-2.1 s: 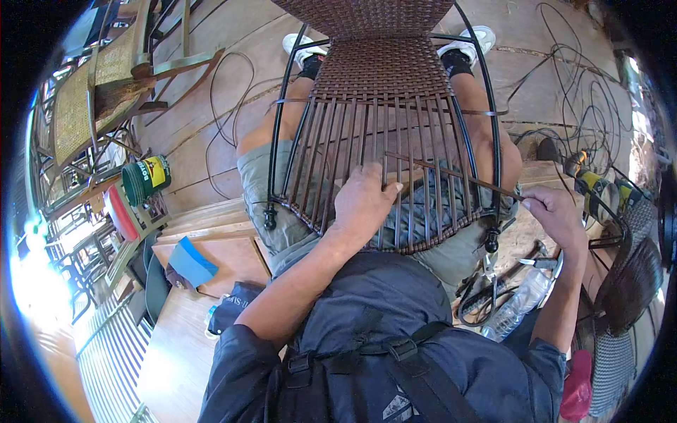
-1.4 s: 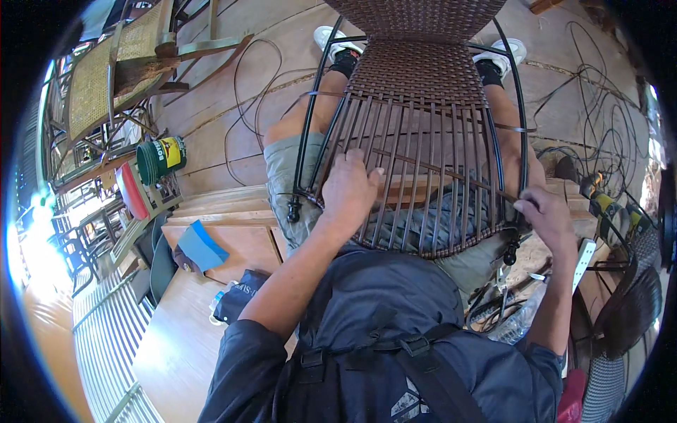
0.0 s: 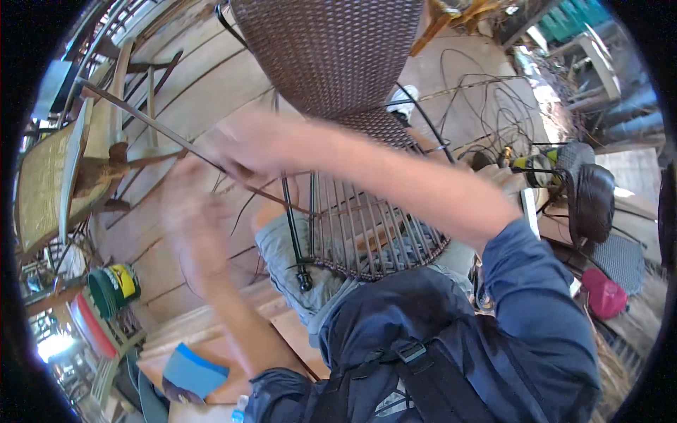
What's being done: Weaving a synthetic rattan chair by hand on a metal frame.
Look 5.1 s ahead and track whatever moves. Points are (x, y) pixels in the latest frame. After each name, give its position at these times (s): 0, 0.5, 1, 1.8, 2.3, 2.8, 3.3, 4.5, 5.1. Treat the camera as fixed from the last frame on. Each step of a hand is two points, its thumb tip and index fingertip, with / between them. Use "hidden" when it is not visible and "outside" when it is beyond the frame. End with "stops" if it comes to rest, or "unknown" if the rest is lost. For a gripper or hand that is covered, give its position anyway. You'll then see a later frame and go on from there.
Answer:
brown woven chair with black metal frame: (365, 125) (365, 125) (365, 125) (368, 147) (372, 146) (371, 144) (371, 144) (366, 145) (361, 146)
long brown synthetic rattan strand: (201, 154) (161, 239) (178, 264) (95, 270) (96, 296) (106, 253) (144, 208) (239, 226) (250, 212)
left hand: (228, 206)/(225, 187) (52, 281)/(48, 267) (80, 287)/(78, 286) (257, 209)/(247, 195) (183, 224)/(185, 222) (193, 226)/(191, 220) (181, 242)/(184, 228) (252, 210)/(251, 207) (301, 198)/(308, 200)
right hand: (221, 164)/(227, 155) (282, 226)/(288, 219) (272, 239)/(266, 225) (137, 271)/(121, 253) (135, 294)/(107, 275) (155, 266)/(135, 249) (196, 248)/(180, 234) (129, 300)/(121, 289) (146, 306)/(118, 260)

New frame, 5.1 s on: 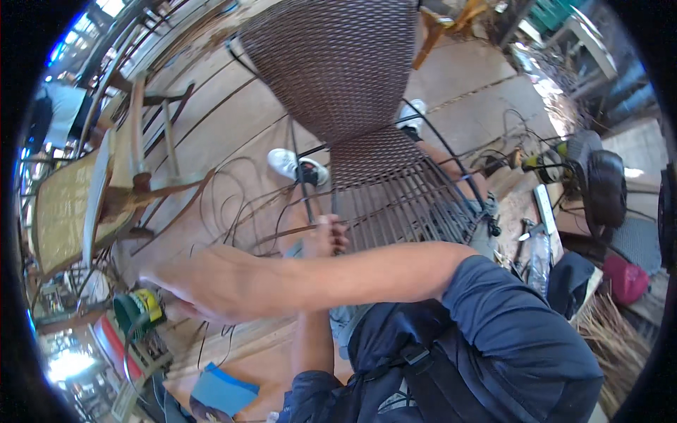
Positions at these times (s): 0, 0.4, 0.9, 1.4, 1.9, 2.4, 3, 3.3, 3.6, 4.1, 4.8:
long brown synthetic rattan strand: (280, 235) (248, 250) (318, 194) (304, 209) (317, 216) (309, 205) (330, 205) (332, 203) (333, 202) (349, 194) (333, 211)
left hand: (325, 220)/(332, 222) (171, 262)/(179, 264) (334, 223)/(321, 216) (269, 215)/(259, 224) (290, 214)/(278, 225) (285, 198)/(278, 205) (419, 198)/(406, 181) (416, 197)/(402, 182) (391, 212)/(378, 195) (334, 187)/(329, 183) (326, 188)/(320, 194)
right hand: (187, 319)/(159, 279) (475, 208)/(474, 205) (451, 181)/(457, 177) (433, 161)/(440, 164) (429, 160)/(430, 163) (432, 163)/(433, 166) (429, 172)/(428, 152) (427, 169)/(428, 148) (405, 203)/(397, 189) (395, 186)/(389, 179) (394, 177)/(392, 170)

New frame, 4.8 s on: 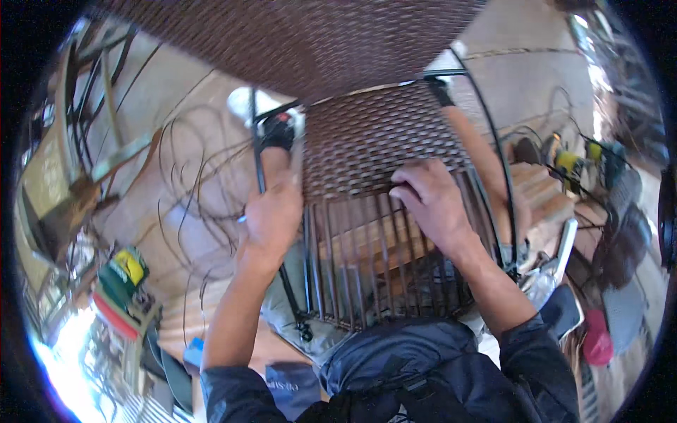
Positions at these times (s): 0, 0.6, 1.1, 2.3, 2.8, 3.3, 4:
brown woven chair with black metal frame: (376, 148) (379, 149) (379, 144) hidden hidden (291, 12) (427, 54)
long brown synthetic rattan strand: (307, 201) (282, 208) (245, 207) (219, 218) stops
left hand: (294, 184)/(286, 188) (283, 185)/(274, 193) (284, 184)/(278, 178) (62, 321)/(78, 310) unknown
right hand: (401, 190)/(401, 178) (466, 162)/(465, 177) (459, 148)/(460, 158) unknown

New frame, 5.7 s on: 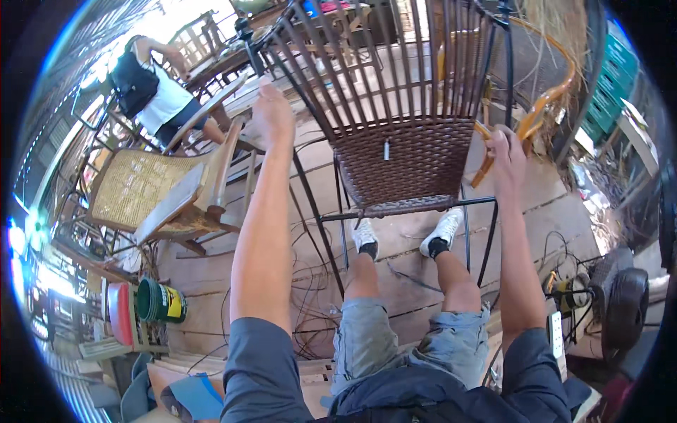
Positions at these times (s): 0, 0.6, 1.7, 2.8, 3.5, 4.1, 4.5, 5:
brown woven chair with black metal frame: (404, 148) (399, 152) (410, 154) (344, 162) (378, 158) (337, 156) (393, 150) (390, 151)
long brown synthetic rattan strand: (307, 296) (315, 253) (308, 207) (396, 117) (355, 92) (370, 57) (337, 74) (356, 74)
left hand: (263, 81)/(274, 104) (312, 155)/(309, 143) (255, 133)/(267, 156) (325, 218)/(318, 191) (328, 126)/(313, 116) (302, 187)/(291, 167) (361, 149)/(349, 122) (366, 148)/(352, 120)
right hand: (501, 133)/(493, 138) (475, 118)/(463, 117) (484, 119)/(473, 119) (361, 89)/(362, 99) (300, 80)/(298, 74) (351, 89)/(359, 81) (322, 62)/(327, 60) (357, 74)/(358, 60)

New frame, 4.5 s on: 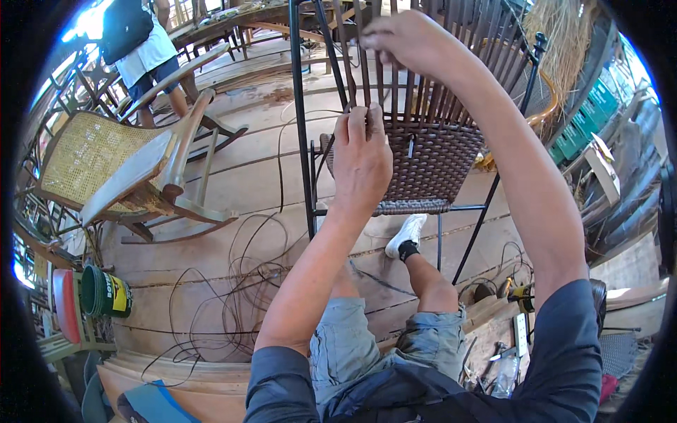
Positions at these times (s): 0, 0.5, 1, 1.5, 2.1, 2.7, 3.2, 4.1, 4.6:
brown woven chair with black metal frame: (423, 148) (427, 149) (423, 146) (404, 151) (433, 150) (434, 145) (450, 150) (397, 148) (408, 141)
long brown synthetic rattan strand: (347, 58) (362, 64) (347, 52) (414, 127) (356, 24) (353, 9) outside (439, 26) (430, 9)
left hand: (379, 141)/(375, 109) (390, 140)/(386, 108) (374, 141)/(372, 116) (418, 31)/(416, 25) (411, 141)/(402, 104) (412, 147)/(396, 108) (430, 144)/(420, 104) (446, 149)/(445, 116) (453, 136)/(454, 103)
right hand: (370, 39)/(370, 39) (411, 63)/(409, 49) (392, 33)/(401, 33) (445, 119)/(436, 118) (389, 48)/(394, 44) (429, 34)/(431, 27) (423, 21)/(429, 21) (488, 71)/(487, 56) (473, 35)/(478, 32)

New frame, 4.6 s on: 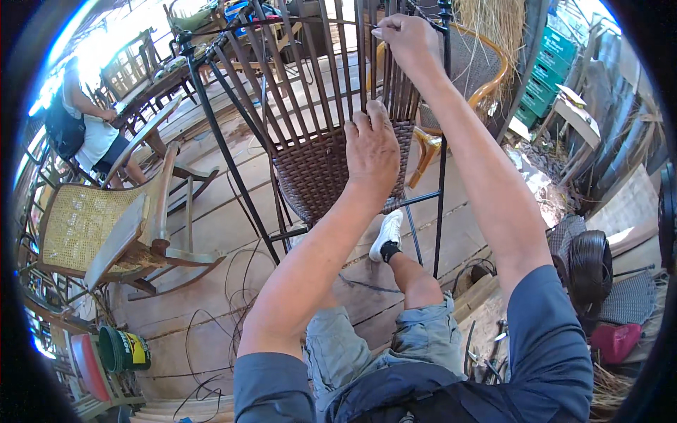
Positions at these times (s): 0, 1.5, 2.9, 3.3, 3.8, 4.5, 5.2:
brown woven chair with black metal frame: (330, 159) (349, 159) (389, 138) (389, 138) (389, 138) (389, 138) (372, 137)
long brown synthetic rattan strand: (328, 21) (364, 44) (519, 99) (537, 112) (536, 114) (419, 116) (410, 127)
left hand: (384, 136)/(376, 105) (408, 139)/(403, 122) (510, 99)/(513, 103) (511, 106)/(513, 110) (498, 100)/(503, 102) (258, 173)/(255, 172) (260, 160)/(270, 150)
right hand: (376, 30)/(382, 25) (412, 63)/(419, 43) (607, 133)/(603, 122) (592, 138)/(593, 138) (596, 145)/(596, 135) (444, 111)/(442, 100) (421, 126)/(425, 122)

